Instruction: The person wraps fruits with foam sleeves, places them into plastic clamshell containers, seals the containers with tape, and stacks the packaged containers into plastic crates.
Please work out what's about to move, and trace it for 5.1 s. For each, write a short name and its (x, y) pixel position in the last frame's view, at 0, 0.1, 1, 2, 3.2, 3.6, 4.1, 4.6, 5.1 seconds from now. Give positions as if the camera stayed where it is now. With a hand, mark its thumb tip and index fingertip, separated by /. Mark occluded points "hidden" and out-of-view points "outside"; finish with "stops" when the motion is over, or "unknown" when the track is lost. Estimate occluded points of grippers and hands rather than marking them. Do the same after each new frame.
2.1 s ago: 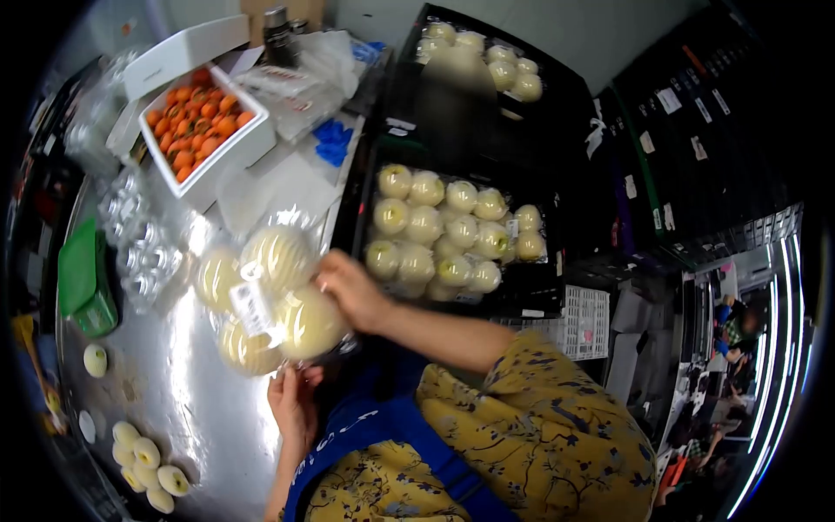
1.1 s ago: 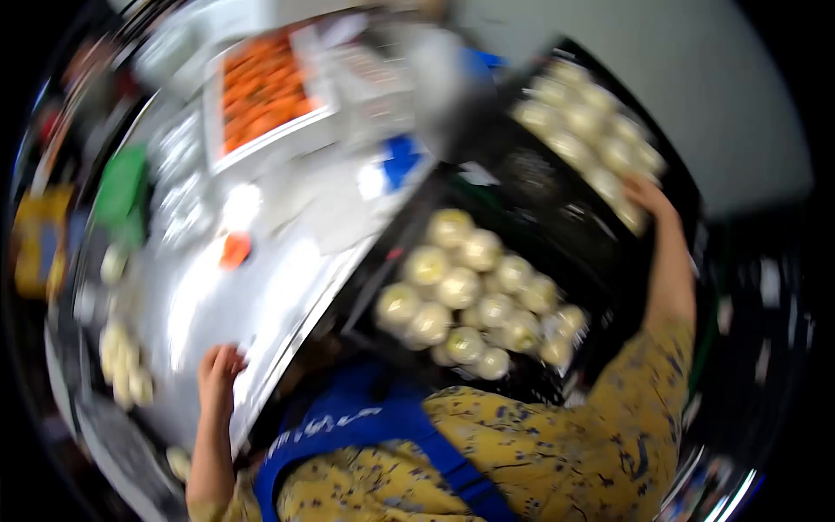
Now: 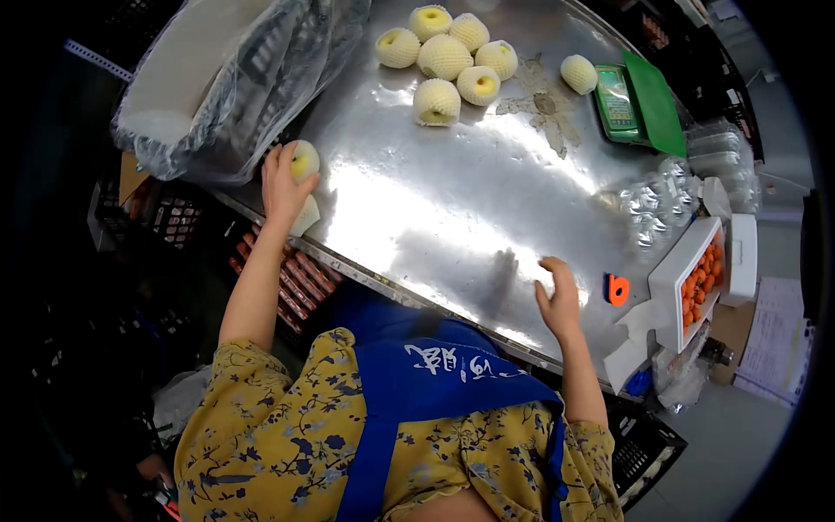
clear plastic clamshell with white label: hidden hidden (647, 205) (529, 215) stops
yellow apple in foam net: (303, 162) (306, 161) (303, 161) (469, 253) (495, 226) stops
yellow apple in foam net: (304, 215) (304, 215) (304, 215) (304, 215) (334, 192) (512, 244) (520, 267) (544, 248) (537, 241)
left hand: (313, 177)/(293, 142) (319, 177)/(302, 138) (311, 179)/(304, 133) (490, 245)/(477, 226) (331, 188)/(318, 172) (507, 219)/(512, 220) (524, 270)/(513, 236) (501, 227)/(488, 183) (449, 118)/(452, 77)
right hand: (540, 284)/(545, 265) (521, 275)/(524, 256) (645, 232)/(654, 235) (492, 292)/(512, 241) (481, 241)/(517, 202) (495, 278)/(540, 223) (506, 291)/(547, 250) (530, 254)/(567, 240) (527, 244)/(565, 228)

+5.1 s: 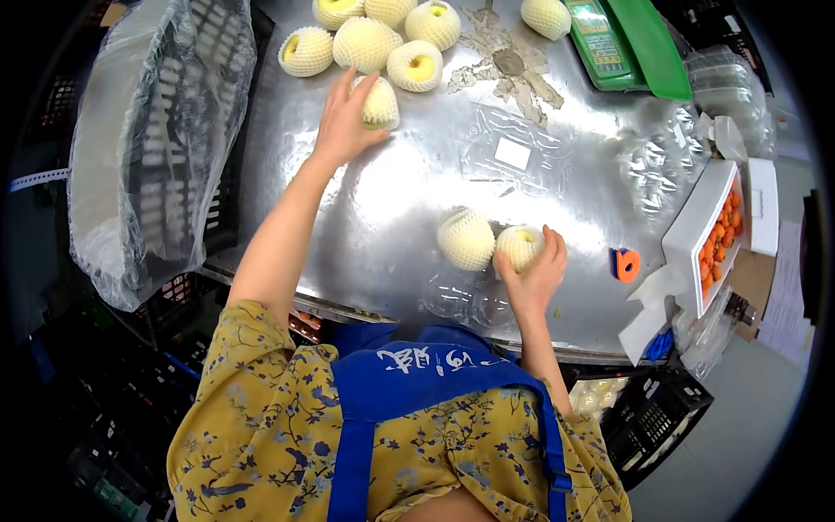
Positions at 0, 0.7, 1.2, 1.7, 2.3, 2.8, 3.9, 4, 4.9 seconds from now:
yellow apple in foam net: (376, 103) (442, 249) (449, 263) (514, 292) (441, 280) (474, 299) (441, 327) (441, 341) (455, 309)
white foam net sleeve: (376, 103) (473, 255) (468, 307) (424, 267) (479, 294) (434, 268) (475, 349) (476, 324) (451, 317)
left hand: (383, 124)/(371, 74) (445, 258)/(436, 217) (412, 273)/(467, 255) (424, 262)/(439, 245) (405, 266)/(454, 248) (440, 301)/(464, 270) (401, 325)/(457, 304) (420, 354)/(454, 307) (443, 328)/(465, 305)
right hand: (506, 255)/(550, 229) (492, 245)/(495, 228) (497, 264)/(495, 252) (514, 348)/(529, 262) (465, 338)/(509, 302) (466, 348)/(504, 294) (474, 304)/(448, 295) (471, 303)/(461, 294) (474, 326)/(482, 315)

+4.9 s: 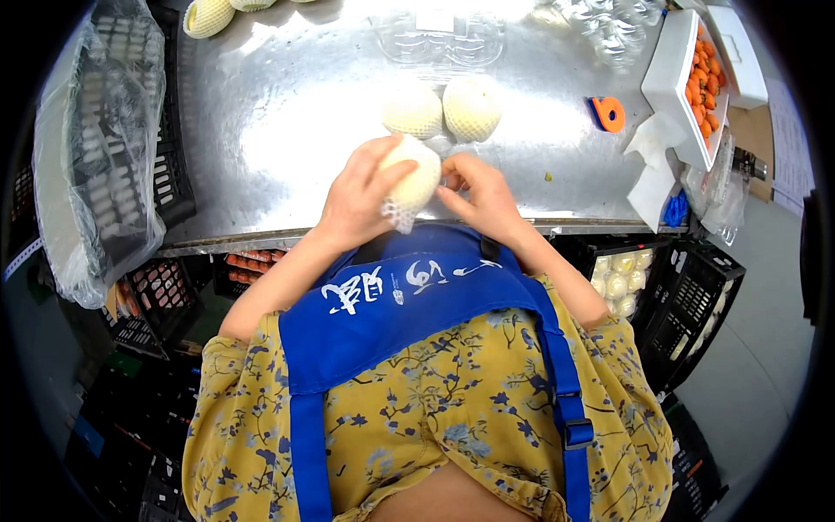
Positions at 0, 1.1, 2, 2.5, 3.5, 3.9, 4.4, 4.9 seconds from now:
yellow apple in foam net: hidden outside (265, 3) outside (350, 141) (359, 116) (447, 132) (332, 149)
white foam net sleeve: hidden outside (265, 3) outside (434, 136) (409, 182) (352, 89) (405, 173)
left hand: (406, 204)/(413, 160) outside outside outside (302, 147)/(348, 105) (302, 113)/(379, 84) (391, 133)/(398, 84) (235, 160)/(357, 97)
right hand: (441, 192)/(447, 178) (436, 170)/(444, 156) (448, 141)/(452, 128) (425, 102)/(423, 83) (440, 66)/(408, 77) (438, 138)/(468, 63) (531, 107)/(429, 90) (451, 120)/(449, 84)

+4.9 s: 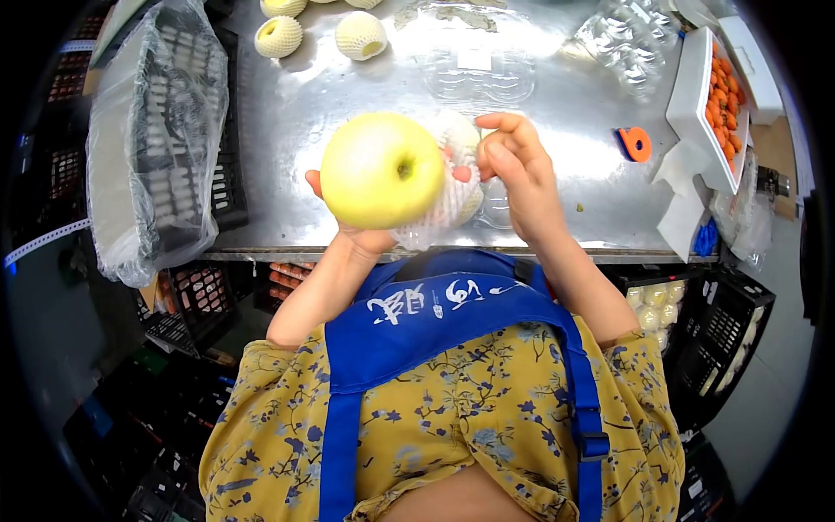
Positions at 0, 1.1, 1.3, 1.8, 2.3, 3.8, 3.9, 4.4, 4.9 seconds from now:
clear plastic clamshell with white label: (472, 107) (472, 107) (472, 107) (472, 107) (472, 107) (475, 155) (477, 155) (470, 159) (466, 151)
yellow apple in foam net: (450, 141) (450, 141) (450, 141) (450, 141) (450, 141) (425, 150) (426, 148) (417, 140) (414, 138)
yellow apple in foam net: (506, 141) (506, 141) (506, 141) (506, 141) (506, 141) (486, 115) (485, 114) (475, 113) (467, 106)
yellow apple in foam net: (382, 171) (427, 159) (484, 188) (507, 251) (515, 200) (507, 171) (511, 169) (508, 167) (509, 153)
white foam net sleeve: (445, 196) (427, 152) (480, 185) (507, 251) (515, 200) (507, 171) (511, 169) (508, 167) (509, 153)
left hand: (300, 169)/(404, 126) (442, 175)/(382, 130) (457, 216)/(434, 157) (506, 283)/(495, 198) (461, 221)/(476, 187) (486, 157)/(483, 90) (484, 165)/(485, 90) (486, 195)/(520, 137) (491, 181)/(519, 125)
right hand: (482, 146)/(480, 116) (459, 213)/(491, 128) (471, 236)/(514, 152) (532, 302)/(564, 212) (507, 221)/(527, 170) (500, 203)/(527, 164) (502, 196)/(528, 157) (506, 222)/(495, 202) (503, 192)/(490, 188)

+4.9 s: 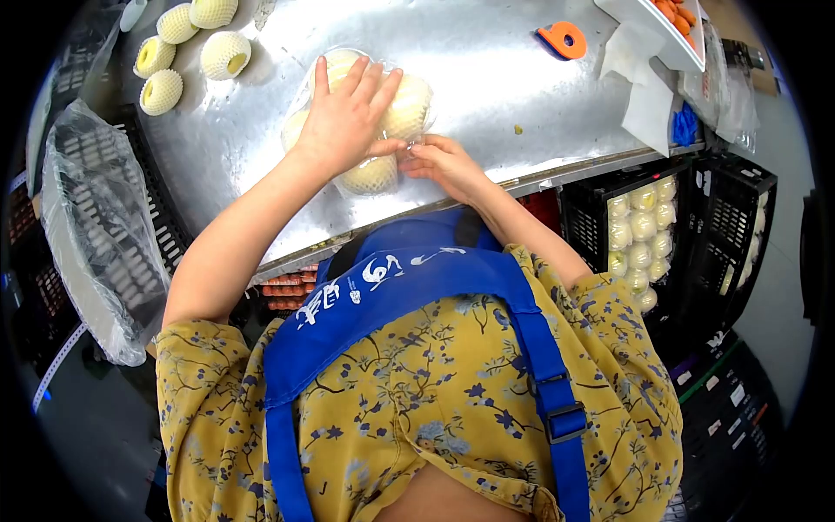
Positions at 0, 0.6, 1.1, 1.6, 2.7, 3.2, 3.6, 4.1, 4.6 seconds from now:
clear plastic clamshell with white label: (357, 121) (359, 121) (356, 124) (357, 125) (356, 126) (350, 123) (331, 134) (308, 157) (308, 157)
yellow apple in foam net: (301, 132) (304, 132) (302, 131) (302, 133) hidden (301, 135) (283, 141) (273, 141) (273, 141)
yellow apple in foam net: (342, 74) (346, 77) (347, 78) (346, 79) (350, 81) (354, 85) (330, 91) (325, 123) (325, 123)
yellow apple in foam net: (367, 168) (368, 166) (364, 168) (364, 171) (367, 171) (343, 175) (321, 178) (279, 188) (279, 188)
yellow apple in foam net: (403, 104) (401, 110) (400, 112) (401, 116) (398, 114) (396, 124) (379, 134) (339, 178) (339, 178)
white foam net sleeve: (367, 168) (368, 166) (364, 168) (364, 171) (367, 171) (343, 175) (321, 178) (279, 188) (279, 188)
white foam net sleeve: (403, 104) (401, 110) (400, 112) (401, 116) (398, 114) (396, 124) (379, 134) (339, 178) (339, 178)
orange and blue tape dispenser: (564, 39) (564, 39) (564, 39) (564, 39) (564, 39) (564, 39) (549, 38) (469, 82) (414, 177)
left hand: (392, 142)/(398, 72) (394, 147)/(410, 82) (385, 149)/(408, 89) (390, 149)/(407, 92) (390, 130)/(375, 69) (391, 144)/(375, 94) (393, 157)/(388, 119) (386, 170)/(366, 134) (381, 198)/(386, 196)
right hand: (414, 147)/(402, 147) (408, 146)/(398, 154) (414, 153)/(398, 156) (412, 150)/(403, 156) (402, 155)/(399, 160) (410, 183)/(408, 185) (540, 58)/(558, 36) (480, 107)/(479, 82) (441, 208)/(422, 178)

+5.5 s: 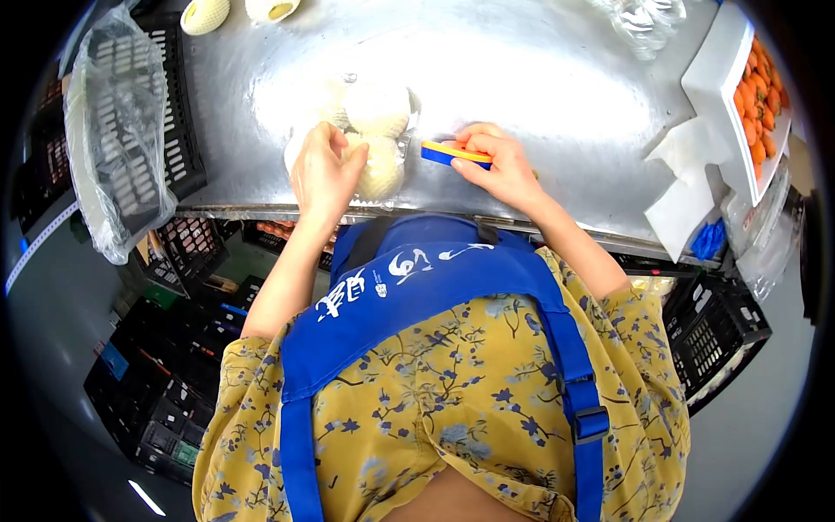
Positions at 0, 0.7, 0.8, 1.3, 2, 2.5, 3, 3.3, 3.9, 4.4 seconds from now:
clear plastic clamshell with white label: (350, 134) (361, 138) (360, 139) (358, 171) (363, 171) (373, 146) (408, 116) (413, 114) (446, 131) (638, 318)
yellow apple in foam net: (322, 102) hidden hidden hidden hidden (322, 126) (364, 143) (369, 139) (397, 161) (596, 332)
yellow apple in foam net: (378, 106) hidden hidden hidden (360, 116) (368, 94) (374, 78) (384, 75) (419, 83) (656, 276)
yellow apple in foam net: (305, 157) (318, 167) (316, 167) hidden hidden (355, 179) (434, 157) (436, 155) (458, 180) (621, 366)
yellow apple in foam net: (373, 167) (373, 170) (372, 173) (370, 193) (378, 199) (406, 164) (447, 92) (450, 90) (491, 113) (669, 329)
white foam net sleeve: (305, 157) (318, 167) (316, 167) hidden hidden (355, 179) (434, 157) (436, 155) (458, 180) (621, 366)
white foam net sleeve: (373, 167) (373, 170) (372, 173) (370, 193) (378, 199) (406, 164) (447, 92) (450, 90) (491, 113) (669, 329)
orange and blue tape dispenser: (457, 154) (449, 163) (448, 162) (427, 162) (416, 150) (545, 92) (585, 67) stops
left hand: (364, 156)/(344, 135) (399, 149)/(407, 140) (400, 148)/(405, 144) (371, 162)/(372, 160) (363, 175)/(370, 173) (409, 118)/(413, 117) (417, 52)/(414, 55) (422, 48)/(414, 40) (391, 85)/(412, 90) (642, 282)/(636, 255)
right hand: (456, 165)/(467, 155) (449, 180)/(462, 166) (449, 179)/(462, 167) (439, 178)/(448, 157) (421, 149)/(426, 145) (539, 99)/(557, 85) (478, 143)/(467, 148) (470, 130)/(470, 139) (509, 160)/(503, 166) (655, 357)/(645, 356)

